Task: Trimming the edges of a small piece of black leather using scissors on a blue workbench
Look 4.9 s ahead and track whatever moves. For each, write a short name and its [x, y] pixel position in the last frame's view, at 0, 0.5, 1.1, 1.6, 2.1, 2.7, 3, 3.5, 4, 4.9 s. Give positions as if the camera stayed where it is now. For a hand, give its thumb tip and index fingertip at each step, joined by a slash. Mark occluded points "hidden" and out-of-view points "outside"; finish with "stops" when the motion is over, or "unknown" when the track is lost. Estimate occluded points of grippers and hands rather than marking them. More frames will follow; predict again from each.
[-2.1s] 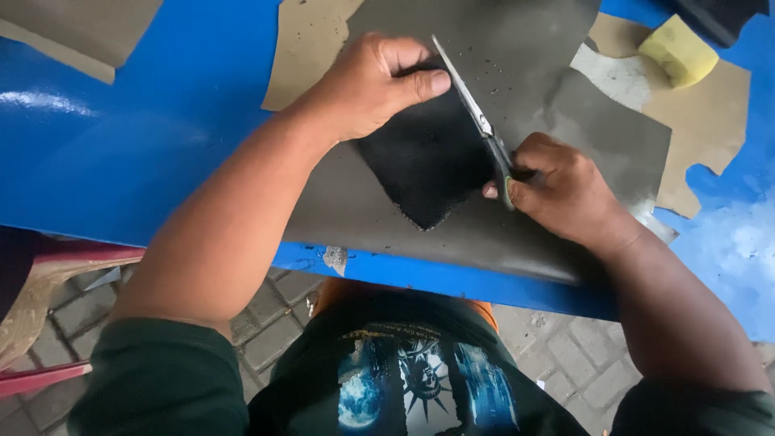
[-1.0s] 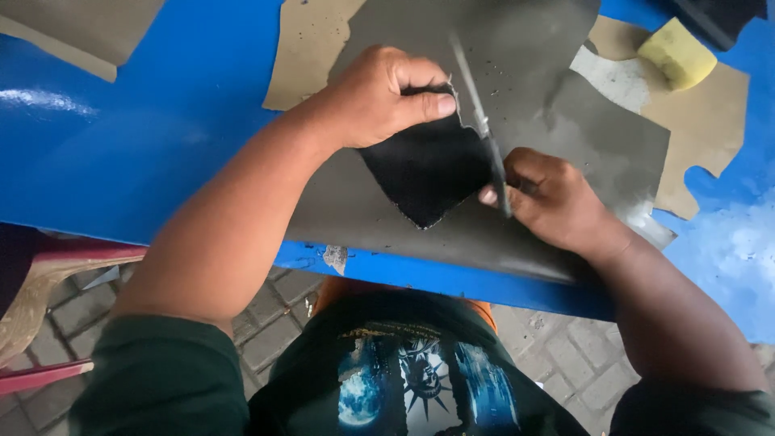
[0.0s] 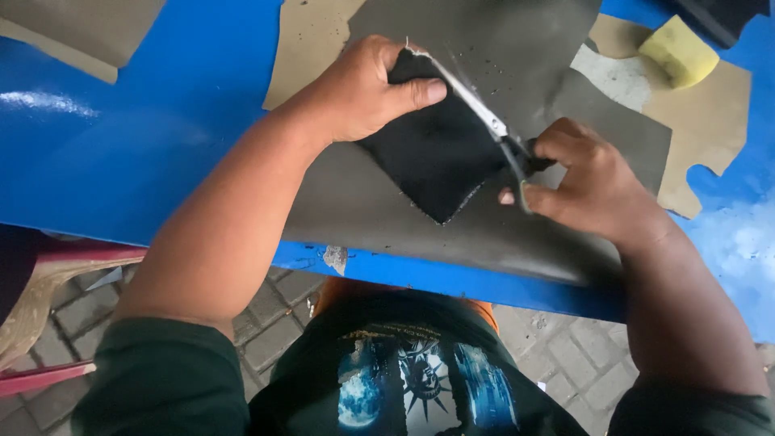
small black leather piece: [436, 145] [433, 142] [408, 113] [382, 160] [415, 145] [414, 150] [407, 162] [406, 153] [405, 146] [400, 136]
scissors with dark handles: [500, 131] [491, 130] [523, 106] [505, 107] [491, 124] [490, 127] [495, 125] [490, 129] [491, 131] [498, 138]
left hand: [441, 90]/[428, 93] [445, 94]/[414, 100] [395, 54]/[405, 17] [416, 114]/[435, 66] [451, 84]/[425, 96] [456, 98]/[415, 107] [451, 133]/[451, 116] [445, 123]/[442, 101] [439, 103]/[430, 108] [427, 91]/[430, 88]
right hand: [507, 200]/[532, 177] [496, 196]/[514, 179] [525, 170]/[555, 161] [506, 173]/[537, 160] [491, 191]/[518, 183] [488, 192]/[513, 185] [492, 190]/[515, 190] [493, 195]/[512, 185] [500, 197]/[521, 186] [513, 205]/[528, 195]

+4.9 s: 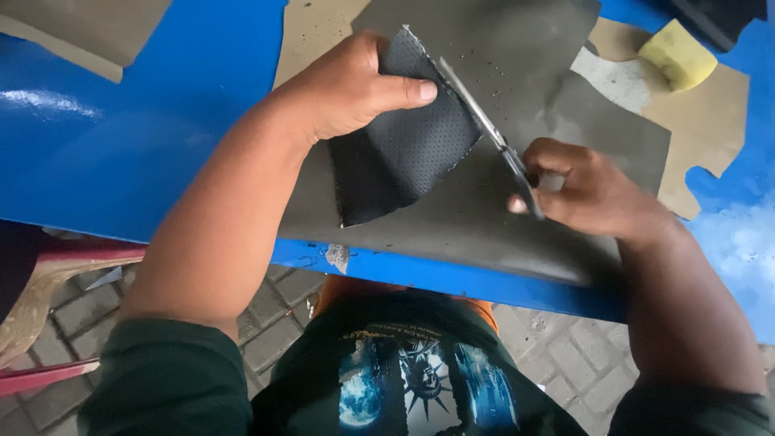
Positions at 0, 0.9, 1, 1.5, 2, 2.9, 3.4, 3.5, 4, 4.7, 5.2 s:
small black leather piece: [403, 137] [402, 137] [408, 140] [411, 160] [426, 121] [417, 144] [422, 149] [423, 153] [424, 170] [430, 147] [433, 151]
scissors with dark handles: [499, 140] [504, 138] [496, 142] [489, 146] [508, 120] [499, 119] [487, 132] [485, 133] [484, 130] [490, 126] [490, 135]
left hand: [429, 93]/[432, 90] [441, 91]/[440, 92] [451, 93]/[441, 102] [458, 126]/[450, 127] [418, 27]/[419, 44] [428, 83]/[431, 77] [445, 86]/[431, 96] [448, 99]/[444, 98] [452, 136]/[455, 126] [447, 84]/[429, 92] [453, 97]/[420, 111]
right hand: [514, 206]/[529, 197] [518, 206]/[531, 187] [509, 208]/[525, 189] [497, 209]/[516, 198] [514, 192]/[513, 170] [497, 185]/[525, 171] [493, 193]/[525, 187] [489, 199]/[515, 183] [487, 194]/[515, 189] [498, 189]/[534, 179] [496, 203]/[520, 183]

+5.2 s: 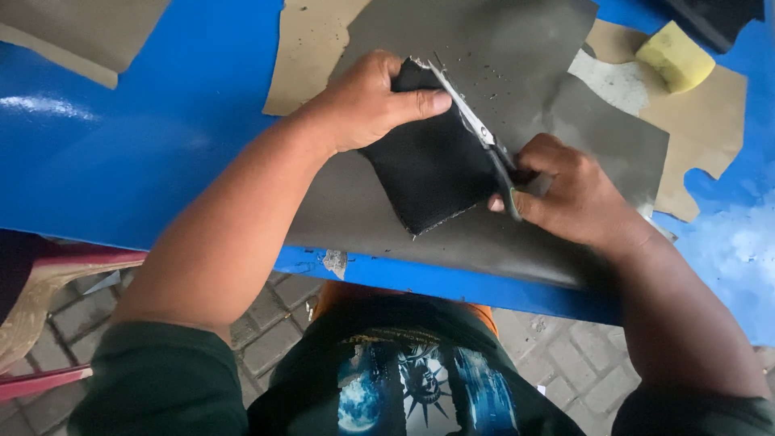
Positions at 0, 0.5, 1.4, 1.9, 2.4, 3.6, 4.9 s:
small black leather piece: [430, 155] [431, 173] [433, 134] [437, 135] [438, 134] [401, 148] [412, 147]
scissors with dark handles: [487, 138] [481, 142] [501, 135] [492, 131] [491, 129] [497, 125] [500, 128]
left hand: [449, 100]/[416, 114] [448, 145]/[446, 135] [424, 91]/[423, 93] [429, 96]/[416, 103] [435, 90]/[422, 100] [433, 104]/[375, 89] [440, 97]/[407, 101]
right hand: [494, 206]/[518, 186] [488, 201]/[519, 192] [514, 202]/[538, 181] [497, 196]/[526, 186] [498, 194]/[523, 184] [500, 194]/[515, 171] [500, 189]/[525, 191]

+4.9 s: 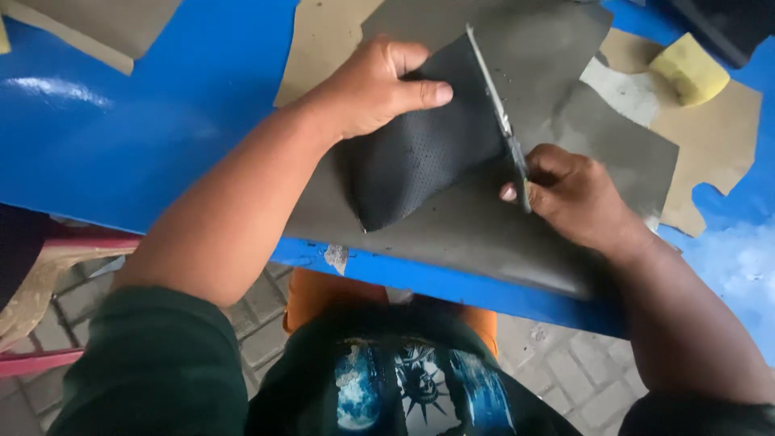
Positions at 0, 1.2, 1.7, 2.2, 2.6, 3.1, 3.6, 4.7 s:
small black leather piece: [418, 143] [425, 123] [422, 143] [417, 142] [416, 149] [413, 163] [428, 131] [430, 110]
scissors with dark handles: [507, 128] [537, 101] [514, 132] [504, 129] [502, 133] [502, 125] [515, 135] [530, 140]
left hand: [449, 94]/[416, 96] [444, 76]/[441, 73] [442, 105]/[450, 88] [443, 103]/[456, 88] [449, 113]/[462, 97] [451, 143]/[457, 124] [446, 95]/[447, 88] [440, 74]/[444, 66]
right hand: [504, 190]/[530, 193] [541, 166]/[558, 150] [529, 184]/[537, 160] [512, 186]/[530, 179] [502, 191]/[524, 184] [493, 182]/[518, 181] [521, 202]/[547, 186] [542, 205]/[547, 200]

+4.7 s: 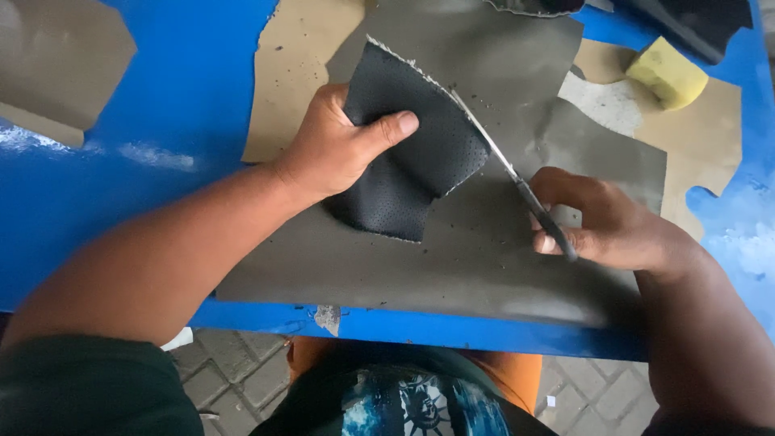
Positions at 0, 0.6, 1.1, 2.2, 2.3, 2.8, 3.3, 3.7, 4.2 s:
small black leather piece: [406, 157] [405, 161] [405, 170] [413, 198] [412, 199] [415, 197] [411, 204] stops
scissors with dark handles: [512, 173] [507, 177] [496, 177] [490, 180] [488, 180] [489, 174] [490, 180] [488, 184] [494, 183]
left hand: [412, 121]/[415, 111] [414, 126]/[415, 112] [417, 138]/[418, 121] [433, 161]/[435, 164] [432, 161]/[434, 163] [427, 142]/[453, 115] [429, 137]/[385, 156] [439, 155]/[405, 173] [434, 159]/[432, 153]
right hand: [533, 242]/[537, 232] [524, 244]/[534, 231] [515, 239]/[523, 229] [507, 247]/[513, 222] [505, 243]/[520, 230] [504, 241]/[535, 232] [501, 243]/[526, 231] [501, 249]/[510, 226] [510, 251]/[514, 222]

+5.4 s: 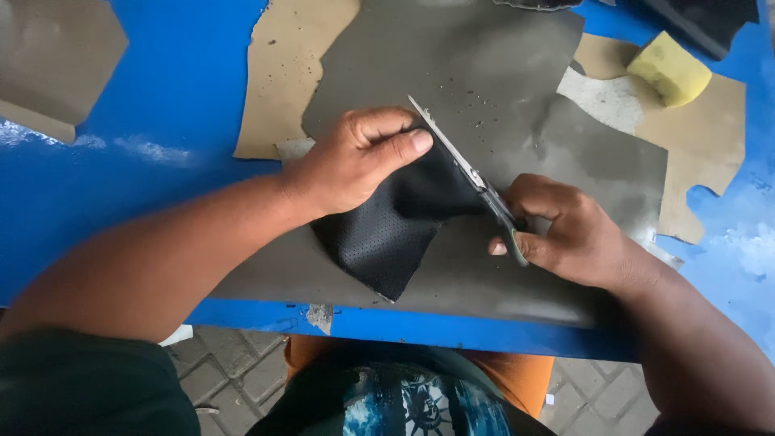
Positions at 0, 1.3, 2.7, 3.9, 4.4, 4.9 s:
scissors with dark handles: [477, 180] [488, 180] [475, 178] [481, 181] [474, 182] [507, 149]
left hand: [426, 135]/[412, 160] [428, 149]/[387, 156] [436, 152]/[447, 144] [429, 153]/[426, 159] [434, 166]/[433, 173] [419, 146]/[415, 153]
right hand: [493, 248]/[507, 233] [503, 254]/[510, 226] [485, 245]/[513, 235] [500, 244]/[533, 221] [496, 235]/[528, 228] [512, 226]/[527, 193]

